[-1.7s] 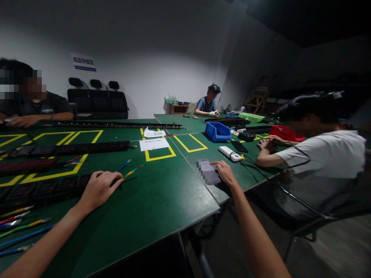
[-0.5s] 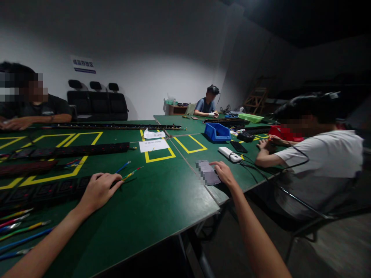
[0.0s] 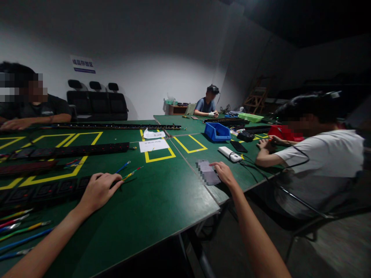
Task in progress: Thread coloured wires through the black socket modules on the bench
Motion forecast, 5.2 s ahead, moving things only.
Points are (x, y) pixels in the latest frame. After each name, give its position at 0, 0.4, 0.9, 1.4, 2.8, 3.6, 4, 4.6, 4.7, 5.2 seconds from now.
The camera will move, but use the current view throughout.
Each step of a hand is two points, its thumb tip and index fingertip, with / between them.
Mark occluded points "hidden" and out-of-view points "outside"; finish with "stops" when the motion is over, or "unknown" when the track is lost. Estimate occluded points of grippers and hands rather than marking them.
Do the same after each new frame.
long black socket module with coloured wires: (46, 192) (46, 191) (47, 191) (39, 194) (16, 200) (14, 200) (15, 199) stops
right hand: (216, 165)/(209, 166) (216, 166)/(209, 166) (218, 164)/(212, 168) (217, 164)/(213, 169) (119, 182)/(119, 176) (120, 180)/(120, 178) (119, 180)/(123, 178) (119, 181)/(124, 181) (120, 179)/(125, 180) (126, 175)/(128, 178)

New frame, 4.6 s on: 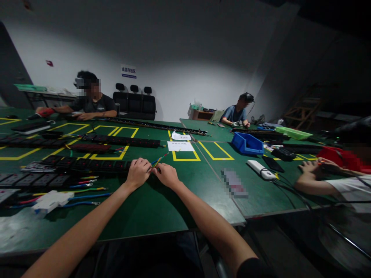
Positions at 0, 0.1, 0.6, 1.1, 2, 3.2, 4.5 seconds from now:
left hand: (153, 169)/(150, 167) (154, 169)/(151, 168) (154, 168)/(152, 168) (154, 173)/(154, 174) (152, 170)/(154, 167) stops

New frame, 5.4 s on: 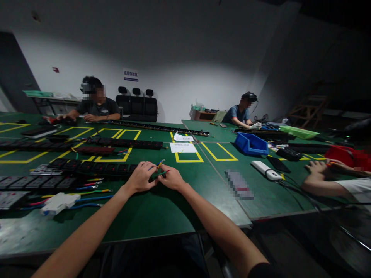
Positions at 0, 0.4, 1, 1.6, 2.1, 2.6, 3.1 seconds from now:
long black socket module with coloured wires: (99, 168) (98, 168) (98, 167) (97, 168) (96, 168) (99, 166) (104, 160)
left hand: (157, 179)/(158, 173) (156, 172)/(155, 174) (156, 171)/(153, 170) (153, 166)/(150, 163) (156, 171)/(151, 171) stops
right hand: (159, 176)/(157, 172) (158, 171)/(162, 178) (157, 169)/(158, 169) (159, 164)/(160, 166) (161, 162)/(159, 166) stops

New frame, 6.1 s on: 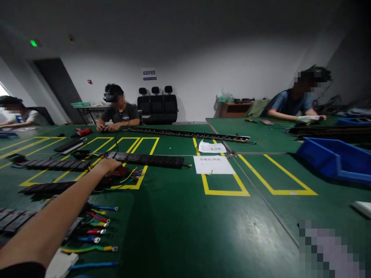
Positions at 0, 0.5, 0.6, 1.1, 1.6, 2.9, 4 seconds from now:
dark red socket module with coloured wires: (109, 171) (111, 162) (114, 166) (148, 216) (146, 207) (149, 205) (143, 210)
left hand: (124, 169)/(125, 165) (111, 168)/(121, 158) (113, 171)/(124, 160) (147, 227)/(160, 205) (155, 221)/(165, 200) (159, 220)/(167, 203) (162, 222)/(166, 206)

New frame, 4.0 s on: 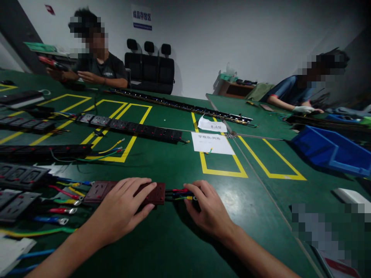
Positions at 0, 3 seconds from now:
left hand: (150, 203)/(157, 185) (159, 219)/(176, 207)

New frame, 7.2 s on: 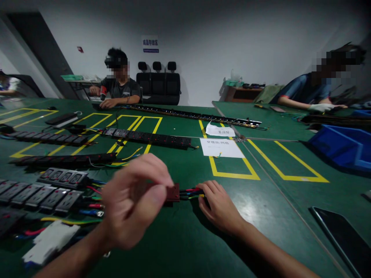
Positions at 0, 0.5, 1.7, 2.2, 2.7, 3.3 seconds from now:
left hand: (168, 184)/(173, 186) (174, 201)/(177, 187) (171, 204)/(178, 190) (169, 204)/(177, 190) (166, 203)/(177, 189) (165, 201)/(177, 188)

